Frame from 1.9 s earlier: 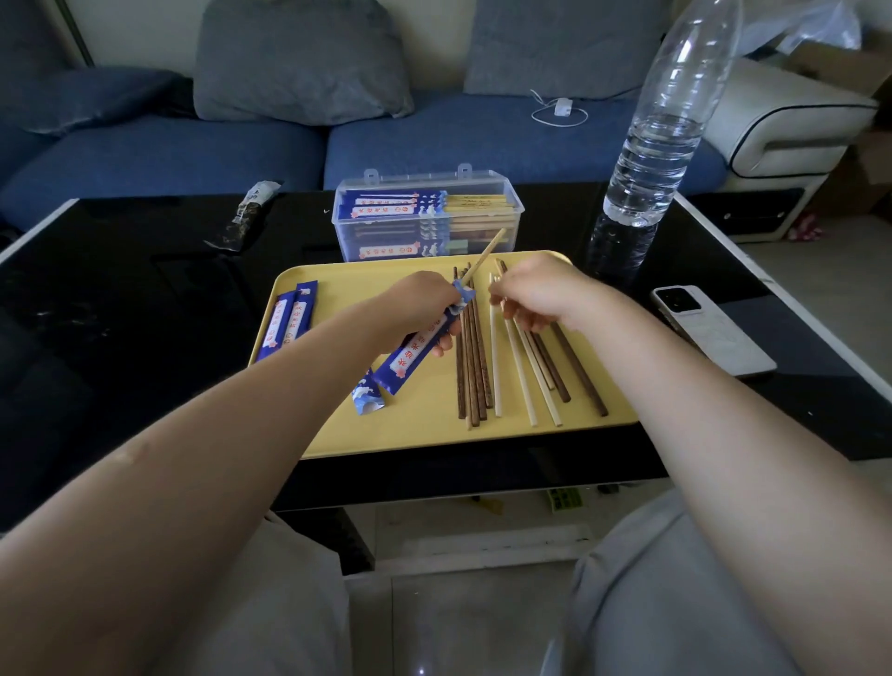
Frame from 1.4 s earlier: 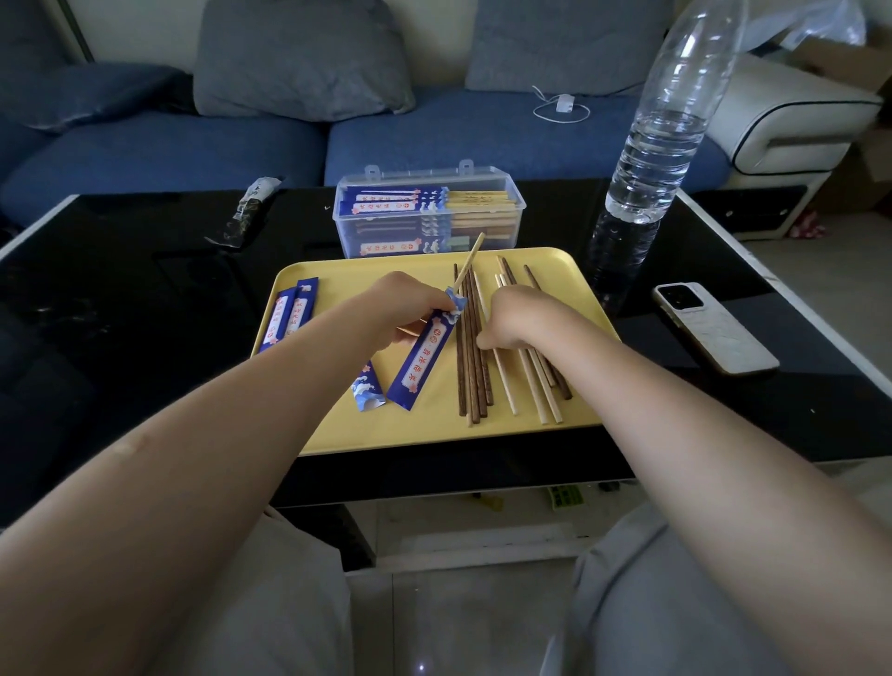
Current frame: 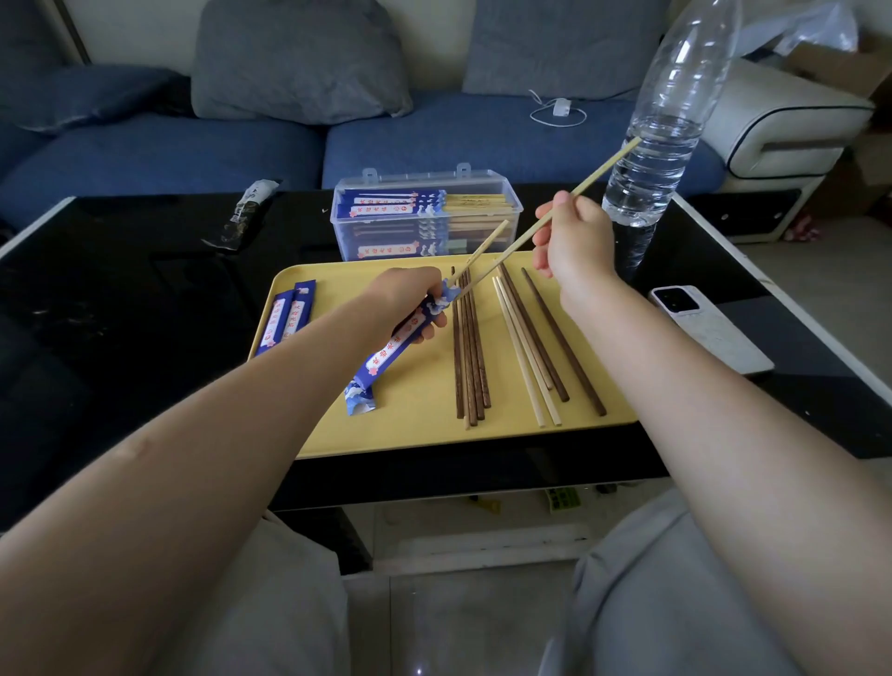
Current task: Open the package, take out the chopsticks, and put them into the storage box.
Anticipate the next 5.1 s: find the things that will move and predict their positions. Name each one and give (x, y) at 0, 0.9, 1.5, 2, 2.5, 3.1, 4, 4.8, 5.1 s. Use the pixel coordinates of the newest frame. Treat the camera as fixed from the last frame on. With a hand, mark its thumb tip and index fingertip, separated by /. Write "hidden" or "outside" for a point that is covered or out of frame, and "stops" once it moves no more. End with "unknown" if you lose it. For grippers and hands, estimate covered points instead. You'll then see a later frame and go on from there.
blue paper chopstick sleeve: (404, 334) (411, 335) (421, 328) (411, 320) (385, 262) (384, 197) (392, 194) hidden hidden
blue paper chopstick sleeve: (360, 396) (360, 396) (360, 396) (360, 396) (360, 396) (360, 396) (360, 396) (375, 367) (405, 311)
pale bamboo chopstick: (461, 272) (472, 278) (473, 268) (471, 266) (457, 253) (455, 199) (452, 191) hidden hidden
pale bamboo chopstick: (546, 219) (551, 233) (481, 270) (477, 266) (462, 254) (458, 203) (454, 195) hidden hidden
left hand: (436, 299)/(442, 309) (449, 294)/(453, 308) (457, 281)/(463, 294) (448, 269)/(455, 271) (408, 264)/(414, 268) (414, 216)/(417, 199) (447, 255)/(431, 196) (396, 322)/(387, 283) (385, 279)/(388, 288)
right hand: (570, 197)/(540, 216) (571, 215)/(544, 231) (487, 238)/(480, 261) (487, 243)/(471, 253) (479, 237)/(478, 245) (493, 247)/(476, 265) (480, 257)/(465, 272) (457, 293)/(449, 304) (406, 295)/(428, 289)

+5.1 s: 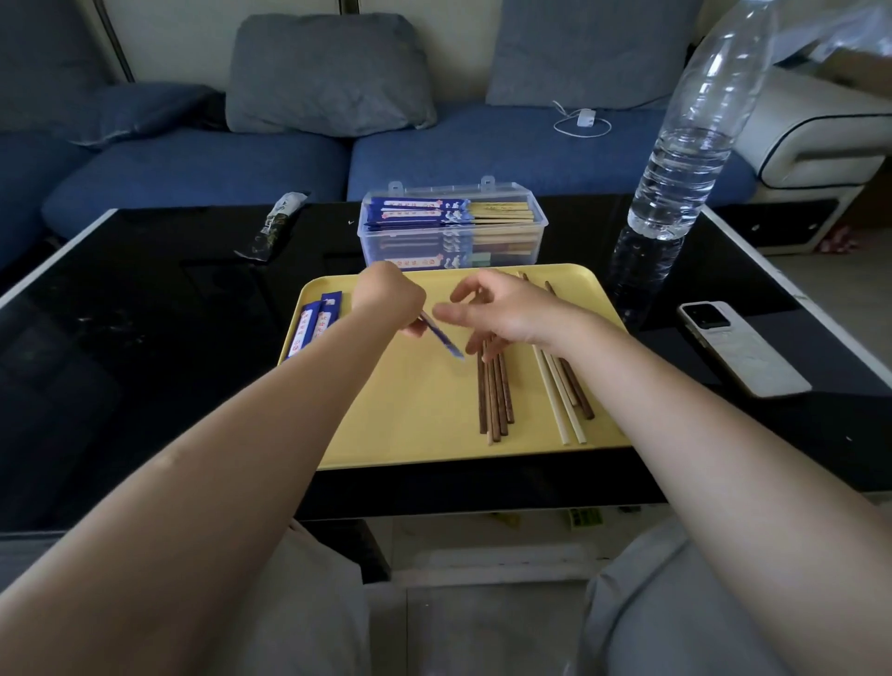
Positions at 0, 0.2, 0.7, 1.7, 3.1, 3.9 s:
blue paper chopstick sleeve: (429, 325) (434, 296) (461, 307) (427, 348) stops
pale bamboo chopstick: (548, 379) (548, 379) (548, 379) (526, 304) (467, 287) (466, 283)
pale bamboo chopstick: (559, 379) (559, 379) (559, 379) (559, 379) (555, 368) (533, 313)
left hand: (410, 292)/(412, 300) (408, 280)/(406, 285) (489, 308)/(458, 319) (472, 335)/(455, 334) (468, 302)/(457, 318) (459, 307)/(454, 313)
right hand: (431, 310)/(452, 303) (468, 299)/(472, 293) (504, 281)/(501, 306) (523, 297)/(507, 283) (544, 334)/(554, 338) (529, 299)/(519, 289)

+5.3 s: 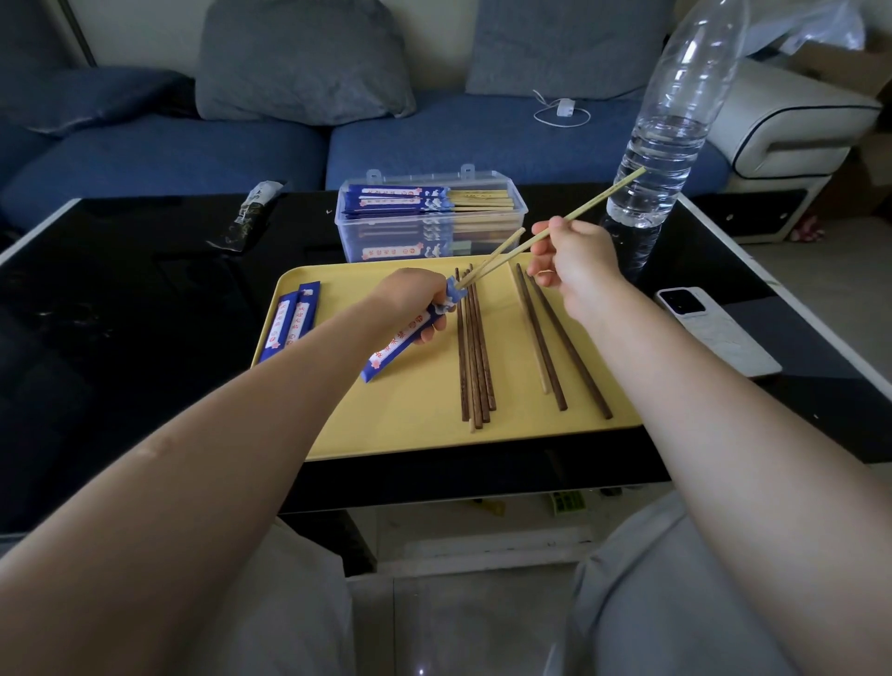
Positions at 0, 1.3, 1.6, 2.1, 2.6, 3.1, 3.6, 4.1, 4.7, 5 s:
blue paper chopstick sleeve: (411, 333) (412, 335) (419, 322) (393, 271) (398, 190) (398, 192) hidden hidden hidden hidden
blue paper chopstick sleeve: (279, 325) (279, 325) (279, 325) (279, 325) (277, 329) (276, 334) (275, 339) (394, 325) (404, 283) (432, 254)
blue paper chopstick sleeve: (300, 316) (300, 316) (300, 316) (300, 316) hidden hidden hidden (401, 315) (426, 333) (426, 333)
pale bamboo chopstick: (467, 277) (465, 287) (464, 288) (454, 263) (456, 189) (460, 188) hidden hidden hidden hidden
pale bamboo chopstick: (553, 227) (470, 290) (468, 291) (460, 262) (458, 193) (463, 192) hidden hidden hidden hidden
left hand: (440, 306)/(442, 313) (447, 309)/(450, 322) (451, 299)/(449, 306) (423, 269)/(429, 272) (406, 197)/(415, 192) (448, 236)/(431, 206) (354, 329)/(326, 298) (427, 337)/(413, 284) (406, 277)/(414, 269) (428, 268)/(431, 244)
right hand: (557, 221)/(533, 234) (486, 272)/(485, 280) (504, 258)/(496, 271) (509, 251)/(502, 259) (508, 243)/(494, 254) (500, 254)/(487, 263) (471, 278)/(460, 287) (480, 285)/(471, 293) (481, 275)/(474, 288) (471, 274)/(467, 274)

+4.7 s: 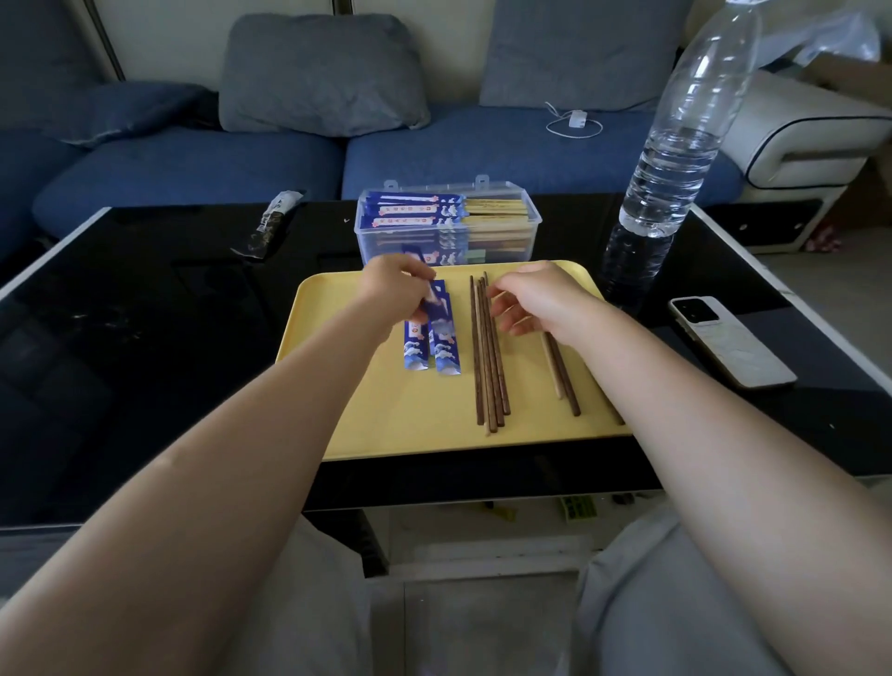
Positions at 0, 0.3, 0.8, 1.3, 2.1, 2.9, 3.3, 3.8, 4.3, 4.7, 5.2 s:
blue paper chopstick sleeve: (424, 290) (451, 262) (466, 303) (434, 324) (440, 354) (434, 353) (434, 352) (430, 354) (432, 353) (451, 348) (441, 354)
tan wooden chopstick: (551, 355) (551, 355) (551, 355) (548, 347) (550, 344) (526, 298) (526, 255) (573, 224) (568, 246) (494, 284) (473, 281)
left hand: (423, 284)/(430, 276) (445, 275)/(448, 252) (493, 308)/(482, 292) (461, 309)/(443, 322) (473, 329)/(470, 333) (464, 322)/(458, 326) (464, 323)/(457, 326) (465, 342)/(456, 344) (476, 341)/(459, 339) (482, 308)/(483, 320) (465, 311)/(464, 320)
right hand: (496, 283)/(489, 295) (487, 282)/(483, 282) (523, 277)/(517, 296) (537, 331)/(541, 327) (541, 327)/(544, 330) (524, 309)/(519, 318) (522, 265)/(505, 270) (583, 211)/(558, 228) (577, 234)/(553, 250) (507, 258)/(500, 288) (483, 337)/(483, 340)

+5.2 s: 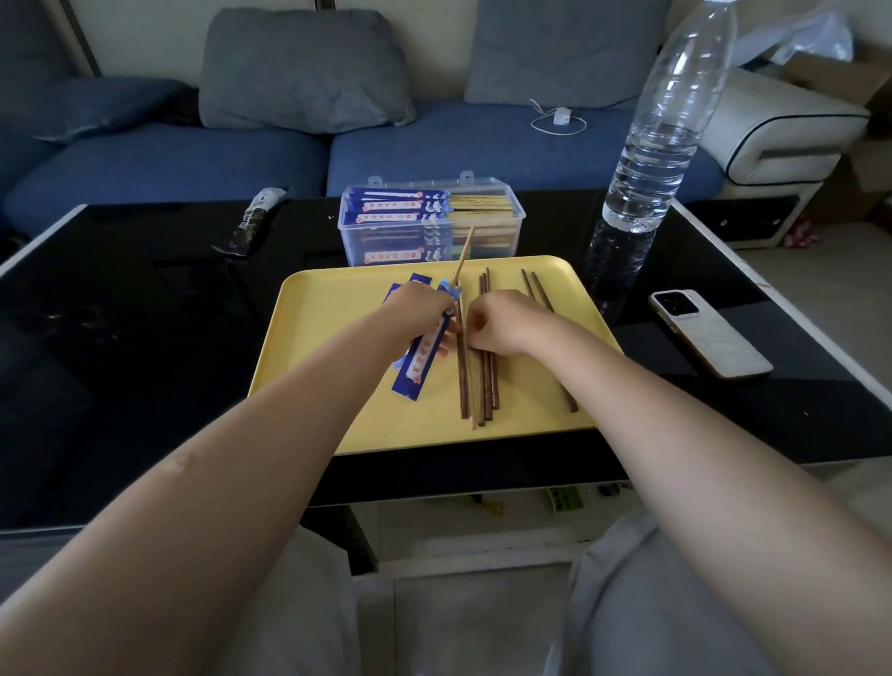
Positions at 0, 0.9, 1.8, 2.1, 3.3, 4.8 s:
blue paper chopstick sleeve: (425, 348) (415, 352) (422, 351) (420, 348) (423, 331) (406, 199)
tan wooden chopstick: (457, 276) (444, 280) (467, 282) (474, 285) (471, 282) (463, 195)
tan wooden chopstick: (471, 358) (468, 357) (545, 222) (552, 234) (475, 282) (465, 199)
left hand: (450, 306)/(449, 315) (442, 309)/(430, 314) (442, 311)/(457, 322) (444, 309)/(459, 326) (436, 302)/(459, 322) (426, 221)/(421, 207)
right hand: (468, 332)/(469, 335) (440, 329)/(466, 331) (541, 218)/(520, 237) (559, 223)/(537, 239) (486, 264)/(484, 274) (501, 248)/(489, 265)

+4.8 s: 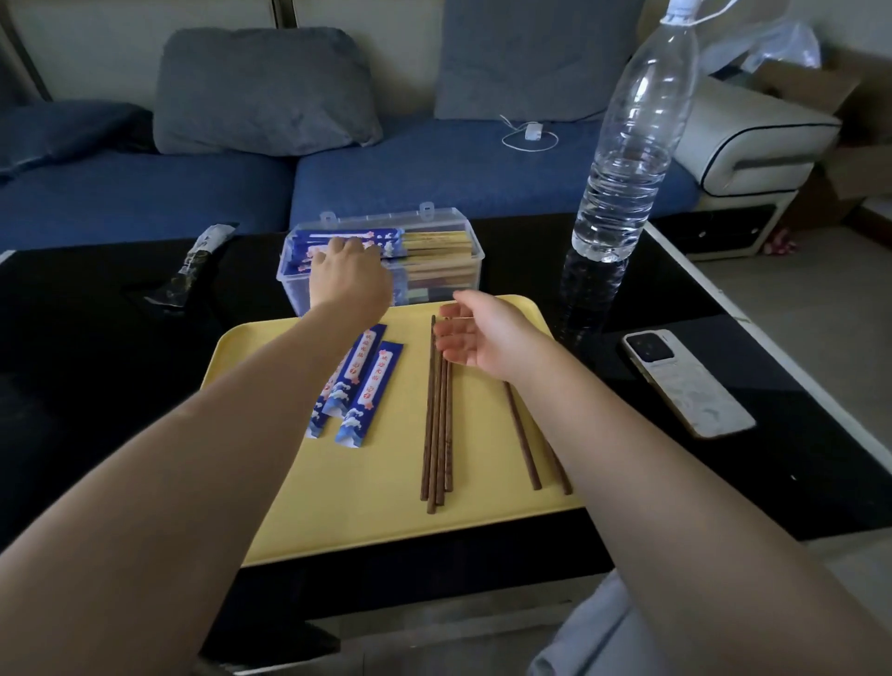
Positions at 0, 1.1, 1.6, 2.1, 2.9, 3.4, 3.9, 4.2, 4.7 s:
blue paper chopstick sleeve: (354, 369) (360, 374) (406, 357) (400, 341) (368, 352) (368, 359) (380, 378) (382, 397) (389, 396)
dark brown chopstick: (553, 453) hidden (527, 416) (458, 431) (442, 284) (498, 286) (375, 334) (413, 358) (376, 353)
dark brown chopstick: (517, 421) (517, 421) (517, 421) (454, 427) (450, 408) stops
left hand: (375, 266)/(371, 250) (388, 383)/(370, 379) (398, 339)/(406, 347) (408, 323)/(394, 336) (404, 358)/(388, 368) (413, 360)/(393, 366) (413, 325)/(414, 342) (427, 356)/(422, 368) (407, 349)/(406, 357)
right hand: (456, 296)/(443, 317) (431, 330)/(421, 341) (513, 356)/(523, 321) (446, 380)/(467, 387) (444, 282)/(439, 277) (498, 264)/(475, 280) (460, 266)/(443, 297) (465, 280)/(448, 301) (450, 360)/(449, 365)

